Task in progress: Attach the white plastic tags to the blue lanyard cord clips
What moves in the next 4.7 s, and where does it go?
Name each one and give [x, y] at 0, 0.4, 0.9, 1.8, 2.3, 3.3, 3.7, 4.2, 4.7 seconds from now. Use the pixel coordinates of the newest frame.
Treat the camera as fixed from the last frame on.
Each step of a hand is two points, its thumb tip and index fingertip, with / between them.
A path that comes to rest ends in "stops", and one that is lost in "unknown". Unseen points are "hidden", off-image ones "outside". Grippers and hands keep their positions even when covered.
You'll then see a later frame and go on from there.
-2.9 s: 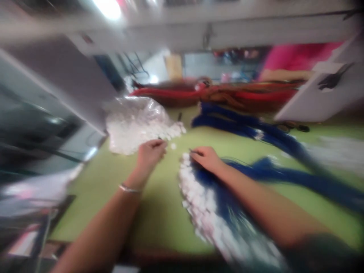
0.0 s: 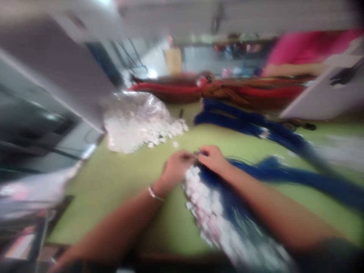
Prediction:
small white plastic tag: [176, 144] [176, 141] [179, 145] [192, 151] [192, 152] hidden hidden hidden hidden
small white plastic tag: hidden hidden hidden hidden hidden [166, 140] [191, 149] [192, 152] [192, 153]
left hand: [195, 160]/[193, 159] [178, 145]/[182, 143] [182, 147]/[180, 142] [191, 153]/[188, 150] [191, 155]/[189, 152] [166, 143]/[170, 143] [191, 149]/[191, 146] [192, 152]/[191, 152] [193, 154]/[192, 153]
right hand: [198, 155]/[204, 159] [196, 149]/[199, 154] [197, 152]/[199, 155] [198, 153]/[199, 156] [199, 153]/[202, 159] [196, 150]/[193, 153] [199, 152]/[200, 155] [198, 156]/[198, 160] [197, 158]/[199, 162]

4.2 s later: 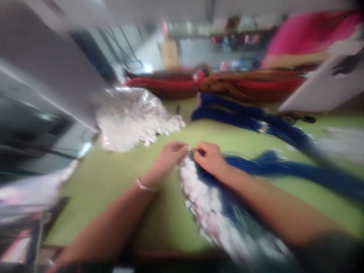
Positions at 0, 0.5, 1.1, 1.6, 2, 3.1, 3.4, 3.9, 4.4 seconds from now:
blue cord bundle with white tags: [226, 182] [227, 184] [227, 183] [227, 183] [227, 182] [227, 182] [224, 182] [225, 182] [234, 176]
small white plastic tag: hidden hidden [156, 137] [171, 140] [187, 145] [190, 150] [192, 151] [191, 152] hidden
left hand: [190, 149]/[189, 149] [191, 151]/[189, 150] [156, 139]/[157, 136] [171, 144]/[173, 140] [186, 145]/[187, 140] [190, 148]/[189, 152] [193, 151]/[191, 150] [194, 151]/[191, 151] unknown
right hand: [196, 153]/[196, 156] [195, 154]/[197, 159] [196, 144]/[196, 148] [193, 148]/[192, 150] [197, 150]/[197, 152] [196, 152]/[197, 155] [195, 155]/[196, 157] [195, 154]/[195, 158] [252, 161]/[237, 148]

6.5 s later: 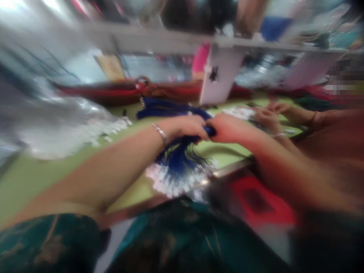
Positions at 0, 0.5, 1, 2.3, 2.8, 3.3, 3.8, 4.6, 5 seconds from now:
blue cord bundle with white tags: [185, 150] [195, 153] [218, 177] [155, 149] [152, 149] [153, 149] [152, 149] [154, 151] [156, 148]
small white plastic tag: hidden hidden hidden hidden hidden [127, 128] [132, 132] [135, 135] hidden
left hand: [209, 140]/[202, 139] [212, 124]/[221, 147] [194, 160]/[192, 164] [131, 139]/[134, 145] [111, 136]/[111, 139] [124, 126]/[126, 126] [131, 131]/[131, 131] [134, 133]/[134, 136] [132, 135]/[132, 136]
right hand: [210, 137]/[208, 131] [225, 123]/[221, 121] [248, 135]/[241, 135] [141, 132]/[137, 131] [133, 133]/[136, 137] [137, 131]/[139, 134] [137, 132]/[138, 136] [139, 136]/[140, 140] [152, 133]/[147, 131]

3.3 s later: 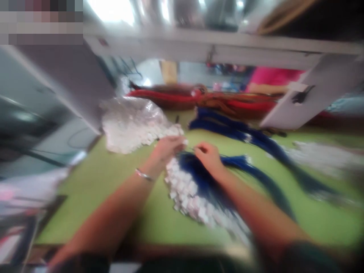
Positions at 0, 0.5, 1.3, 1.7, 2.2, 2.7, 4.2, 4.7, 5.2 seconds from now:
blue cord bundle with white tags: [208, 176] [207, 175] [205, 176] [207, 171] [214, 174] [247, 187] [200, 158] [200, 160] [207, 148]
small white plastic tag: [185, 142] [189, 148] [189, 150] hidden hidden hidden hidden hidden hidden
dark-handled scissors: [275, 132] [275, 132] [275, 132] [275, 132] [275, 132] hidden hidden [272, 131] [252, 163]
left hand: [184, 139]/[183, 139] [189, 146]/[188, 146] [189, 148]/[187, 150] [186, 149]/[185, 149] [216, 151]/[215, 144] [281, 164]/[278, 147] [202, 164]/[196, 164] [200, 164]/[196, 165] [210, 157]/[205, 158]
right hand: [195, 149]/[195, 152] [195, 150]/[194, 154] [193, 153]/[193, 157] [208, 154]/[202, 149] [239, 169]/[238, 168] [296, 184]/[300, 184] [265, 127]/[263, 127] [264, 135]/[263, 135] [250, 163]/[247, 169]

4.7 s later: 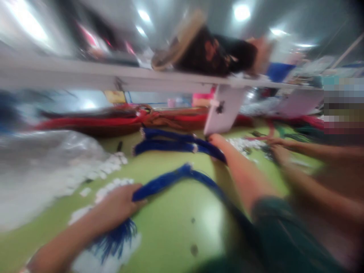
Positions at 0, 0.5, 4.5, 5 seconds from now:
blue cord bundle with white tags: [145, 193] [147, 178] [174, 208] [168, 202]
dark-handled scissors: [211, 138] [181, 183] hidden hidden
left hand: [145, 198]/[142, 200] [151, 187]/[149, 189] unknown
right hand: [208, 142]/[208, 142] [185, 182]/[188, 187] [161, 233]/[151, 235] [160, 214]/[167, 233]

